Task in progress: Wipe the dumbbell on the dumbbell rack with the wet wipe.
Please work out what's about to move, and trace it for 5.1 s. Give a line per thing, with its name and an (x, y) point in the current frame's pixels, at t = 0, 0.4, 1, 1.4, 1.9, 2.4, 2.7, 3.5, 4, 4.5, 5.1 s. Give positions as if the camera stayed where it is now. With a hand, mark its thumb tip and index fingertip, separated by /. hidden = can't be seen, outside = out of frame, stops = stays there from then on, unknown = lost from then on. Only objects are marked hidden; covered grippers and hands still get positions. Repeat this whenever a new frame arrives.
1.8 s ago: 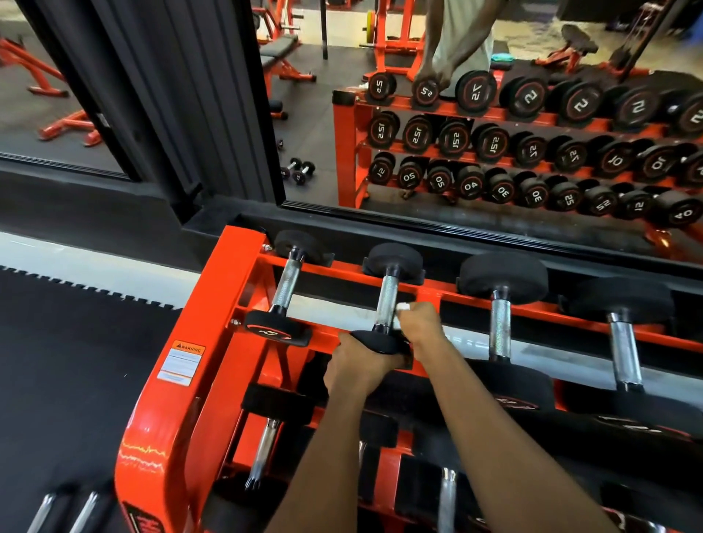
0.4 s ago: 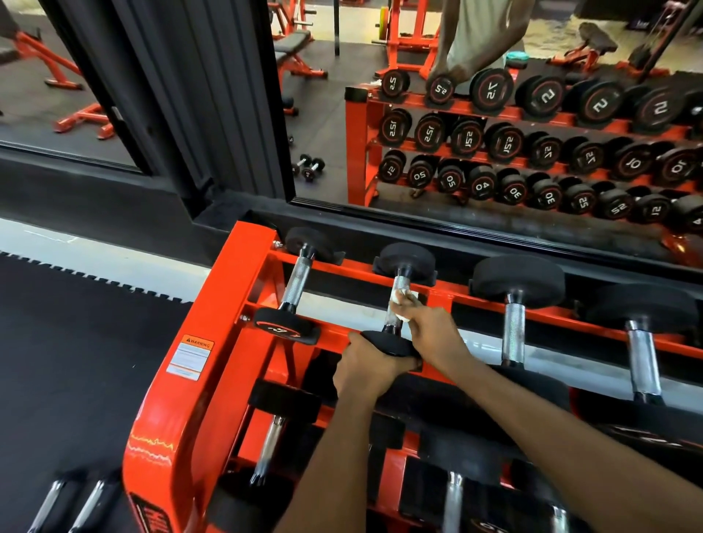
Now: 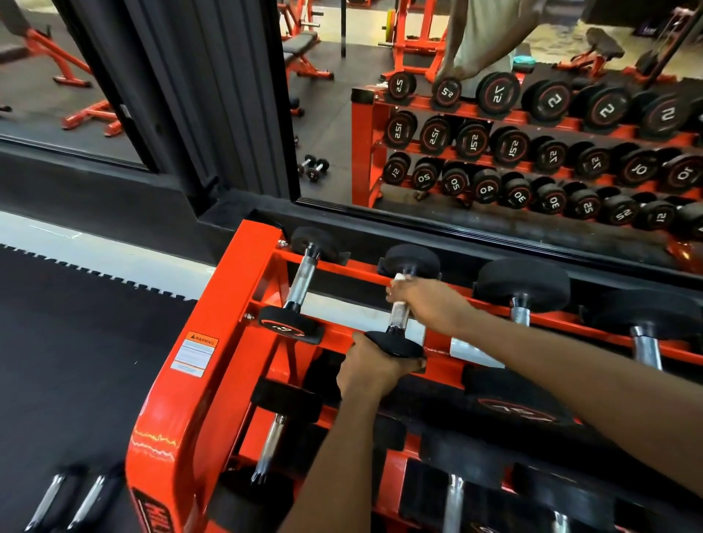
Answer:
white wet wipe: (399, 281) (393, 288) (396, 281) (398, 277) (402, 274) (406, 271) (417, 285) (420, 281) (418, 287) (402, 285) (404, 290)
right hand: (418, 301)/(387, 294) (403, 308)/(396, 317) (396, 314)/(398, 320) (415, 302)/(391, 300) (395, 289)/(398, 294) (416, 299)/(394, 276) (422, 298)/(413, 276) (418, 283)/(410, 279) (415, 293)/(410, 282) (409, 289)/(403, 284) (414, 296)/(409, 293)

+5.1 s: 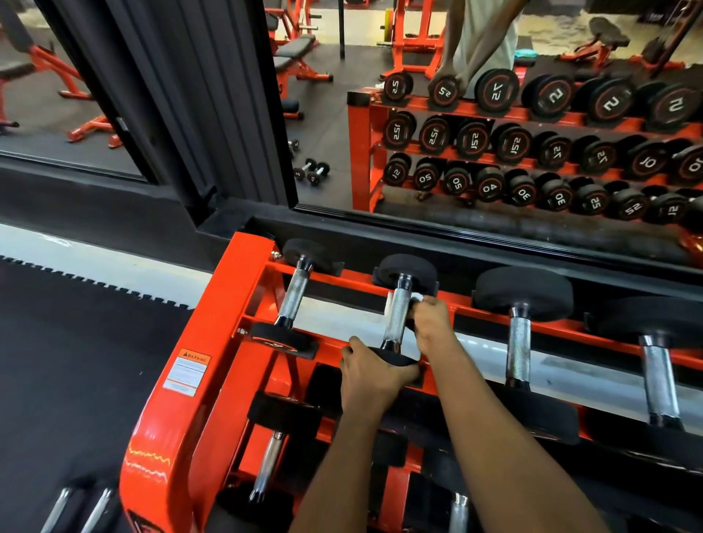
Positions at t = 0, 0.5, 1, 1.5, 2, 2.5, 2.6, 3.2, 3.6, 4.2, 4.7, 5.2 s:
white wet wipe: (400, 301) (394, 311) (394, 324) (414, 336) (410, 346) (403, 393) (418, 399) (581, 469) (689, 489) (546, 364) (541, 379) (541, 377)
left hand: (424, 368)/(369, 349) (427, 369)/(368, 347) (426, 368)/(365, 346) (427, 369)/(365, 346) (367, 329)/(369, 345) (384, 380)/(385, 354) (391, 388)/(398, 364) (519, 437)/(548, 437) (579, 445)/(496, 401) (597, 435)/(486, 385) (603, 438)/(477, 378) (588, 433)/(478, 378)
right hand: (410, 307)/(404, 304) (403, 320)/(390, 310) (403, 328)/(392, 328) (412, 337)/(408, 344) (424, 347)/(413, 340) (415, 379)/(410, 388) (433, 384)/(425, 397) (576, 455)/(580, 459) (671, 487)/(680, 478) (543, 369)/(544, 377) (545, 377)/(542, 377) (544, 373)/(547, 375)

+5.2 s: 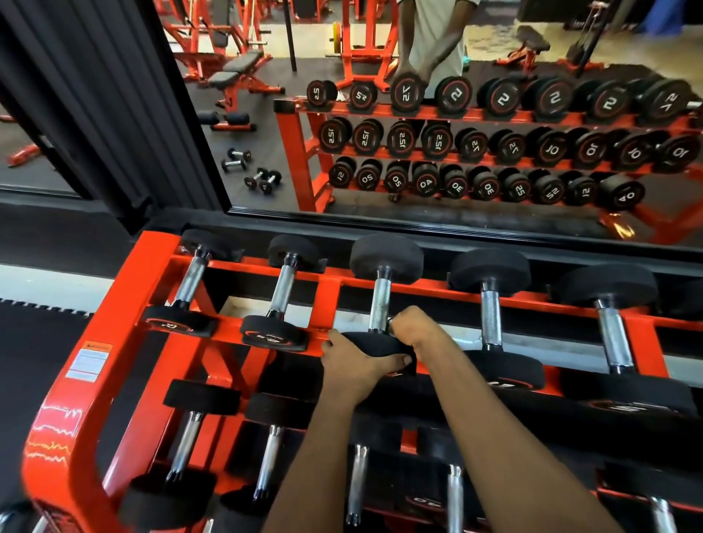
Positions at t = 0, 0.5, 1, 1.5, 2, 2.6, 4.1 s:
white wet wipe: (391, 324) (393, 326) (388, 322) (382, 319) (377, 315) (369, 312) (369, 307)
right hand: (395, 322)/(393, 321) (394, 323)/(387, 325) (382, 323)/(367, 333) (385, 317)/(366, 328) (400, 326)/(377, 333) (394, 316)/(367, 324) (394, 317)/(365, 319)

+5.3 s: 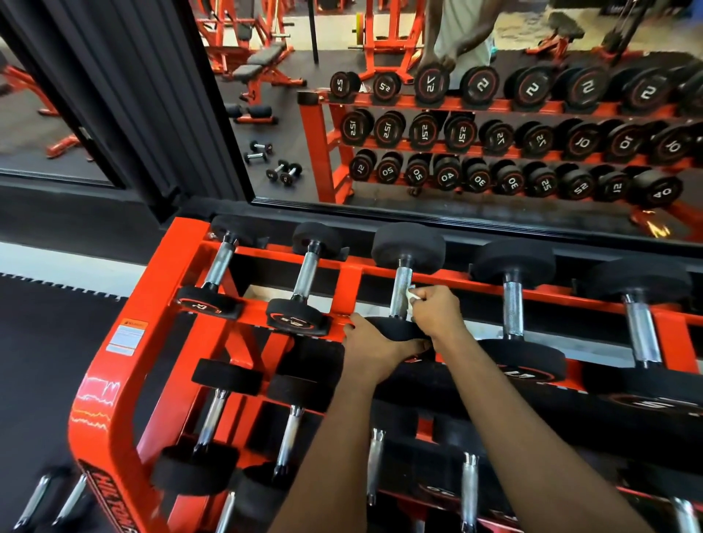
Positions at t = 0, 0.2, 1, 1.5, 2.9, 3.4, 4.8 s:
white wet wipe: (412, 300) (416, 288) (392, 299) (413, 312) hidden (419, 280) (394, 269)
right hand: (412, 297)/(402, 297) (416, 286)/(405, 287) (418, 306)/(402, 306) (418, 320)/(407, 319) (418, 322)/(404, 322) (421, 291)/(411, 279) (413, 281)/(397, 268)

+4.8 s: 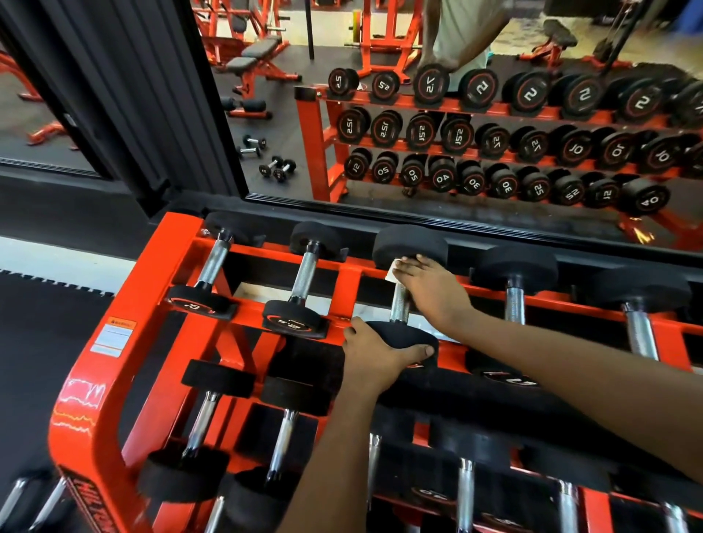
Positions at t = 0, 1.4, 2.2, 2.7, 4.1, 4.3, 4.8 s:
white wet wipe: (395, 271) (399, 288) (472, 322) (593, 366) (541, 340) (533, 336) (543, 340)
left hand: (433, 348)/(364, 324) (432, 349)/(363, 321) (431, 344)/(360, 312) (557, 379)/(493, 342) (585, 380)/(488, 348) (583, 380)/(488, 348) (584, 379)/(480, 344)
right hand: (414, 285)/(398, 271) (412, 295)/(392, 287) (490, 311)/(473, 310) (598, 366)/(598, 361) (537, 348)/(535, 354) (533, 347)/(521, 353) (544, 350)/(546, 354)

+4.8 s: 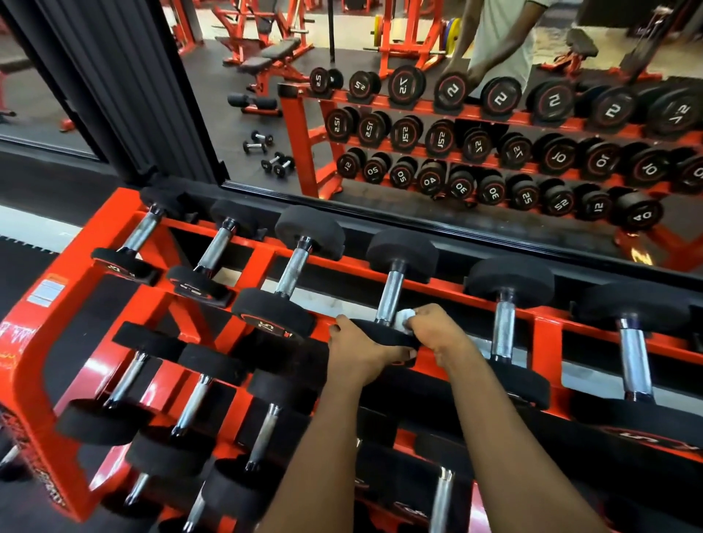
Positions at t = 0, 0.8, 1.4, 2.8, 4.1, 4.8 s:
white wet wipe: (404, 320) (398, 316) (378, 306) hidden (379, 295) hidden
left hand: (417, 354)/(349, 320) (425, 352)/(363, 331) (415, 352)/(353, 323) stops
right hand: (407, 331)/(401, 333) (397, 326)/(388, 331) (406, 315)/(373, 318) (393, 317)/(371, 324) (407, 300)/(377, 300) (392, 310)/(372, 316)

